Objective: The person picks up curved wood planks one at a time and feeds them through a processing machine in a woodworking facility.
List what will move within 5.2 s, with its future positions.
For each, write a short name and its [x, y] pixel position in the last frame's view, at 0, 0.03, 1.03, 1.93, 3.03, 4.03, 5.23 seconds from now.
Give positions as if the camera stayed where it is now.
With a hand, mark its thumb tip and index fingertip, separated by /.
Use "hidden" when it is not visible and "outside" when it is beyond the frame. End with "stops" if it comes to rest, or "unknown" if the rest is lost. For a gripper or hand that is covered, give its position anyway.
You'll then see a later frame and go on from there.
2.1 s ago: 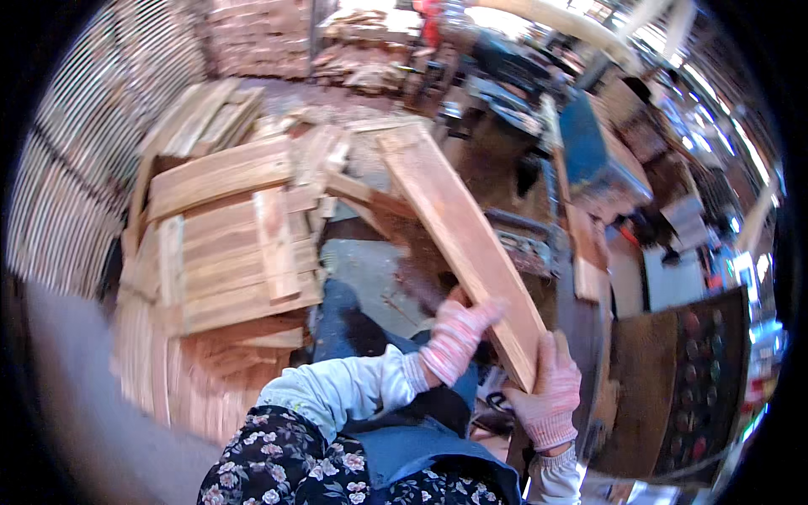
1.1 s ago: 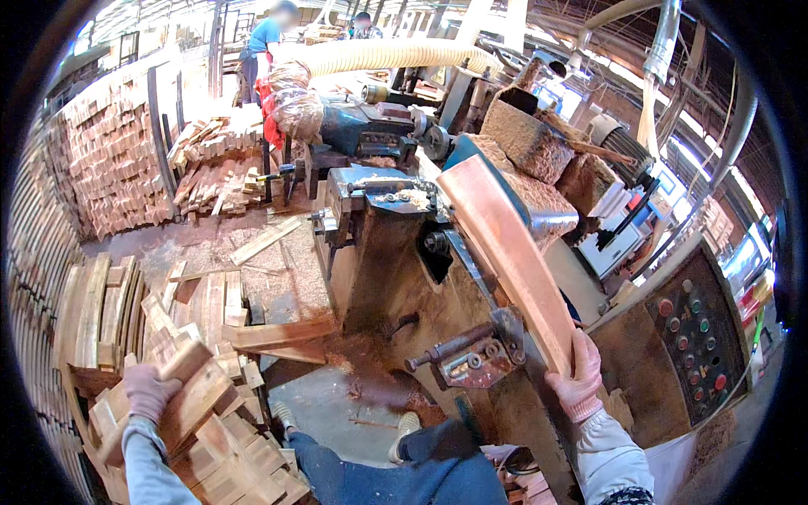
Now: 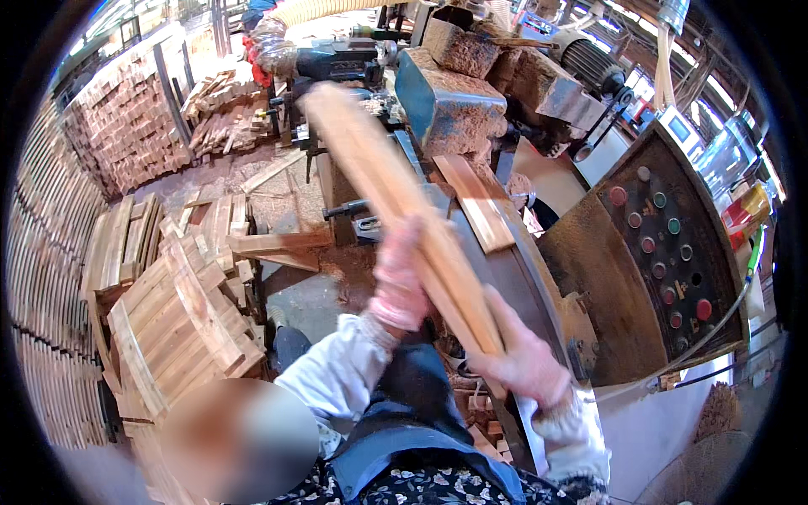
wood plank: [396, 227] [416, 229] [485, 206] hidden hidden hidden hidden
wood plank: [409, 215] [429, 216] [529, 168] [462, 221] hidden hidden hidden
wood plank: [199, 309] [199, 309] [157, 296] [229, 318] [474, 200] hidden hidden
wood plank: [206, 303] [206, 303] [152, 294] [230, 310] [507, 155] [496, 208] hidden
wood plank: hidden hidden [233, 368] [233, 368] [207, 382] [263, 316] [477, 218]
wood plank: hidden hidden [193, 364] [193, 364] [193, 364] [266, 294] [503, 171]
left hand: [403, 224]/[422, 217] [429, 233]/[437, 222] [181, 338]/[149, 336] [247, 327]/[260, 325] [183, 386]/[189, 388] [225, 304]/[235, 294] [174, 333]/[169, 334]
right hand: [471, 364]/[492, 294] [481, 372]/[506, 305] [533, 295]/[554, 269] [473, 287]/[471, 256] [497, 262]/[531, 228] [481, 274]/[485, 245] [505, 272]/[535, 236]

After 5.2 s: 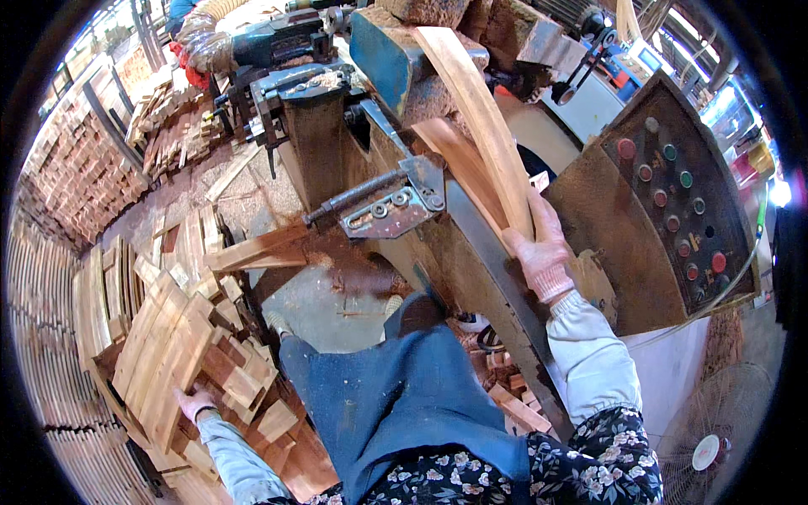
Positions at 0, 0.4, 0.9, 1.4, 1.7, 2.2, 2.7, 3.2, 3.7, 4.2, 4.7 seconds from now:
wood plank: [465, 183] [443, 145] hidden hidden hidden hidden hidden hidden hidden hidden hidden
wood plank: [482, 126] [530, 273] [487, 171] [441, 134] [441, 134] hidden hidden hidden hidden hidden hidden
wood plank: [182, 381] [170, 383] [226, 351] [508, 247] [518, 253] [475, 181] [443, 142] hidden hidden hidden hidden
wood plank: [162, 366] [162, 366] [206, 340] [519, 237] [566, 257] [486, 87] [528, 264] [493, 188] [493, 188] hidden hidden
wood plank: [145, 351] [145, 351] [145, 351] [145, 351] [145, 351] [165, 320] [192, 345] [306, 308] [527, 301] [491, 186] [467, 147]
wood plank: [134, 338] [134, 338] [134, 338] [134, 338] [134, 338] [147, 301] [181, 339] [330, 330] [552, 288] [534, 93] [568, 247]
wood plank: hidden hidden hidden [226, 366] [226, 366] [226, 366] [226, 366] [226, 366] [226, 366] [183, 328] [149, 406]
left hand: [180, 382]/[176, 383] [173, 365]/[167, 367] [211, 352]/[212, 343] [408, 285]/[397, 259] [178, 300]/[162, 298] [162, 343]/[146, 335] [203, 397]/[168, 381] [270, 278]/[293, 265] [300, 273]/[258, 271] [229, 355]/[201, 372] [194, 434]/[173, 449]
right hand: [510, 240]/[535, 196] [564, 373]/[574, 341] [505, 233]/[500, 205] [566, 373]/[587, 325] [586, 369]/[614, 336] [511, 218]/[543, 179] [564, 367]/[578, 334] [474, 272]/[478, 221] [569, 392]/[599, 350] [537, 214]/[555, 185] [572, 360]/[587, 331]

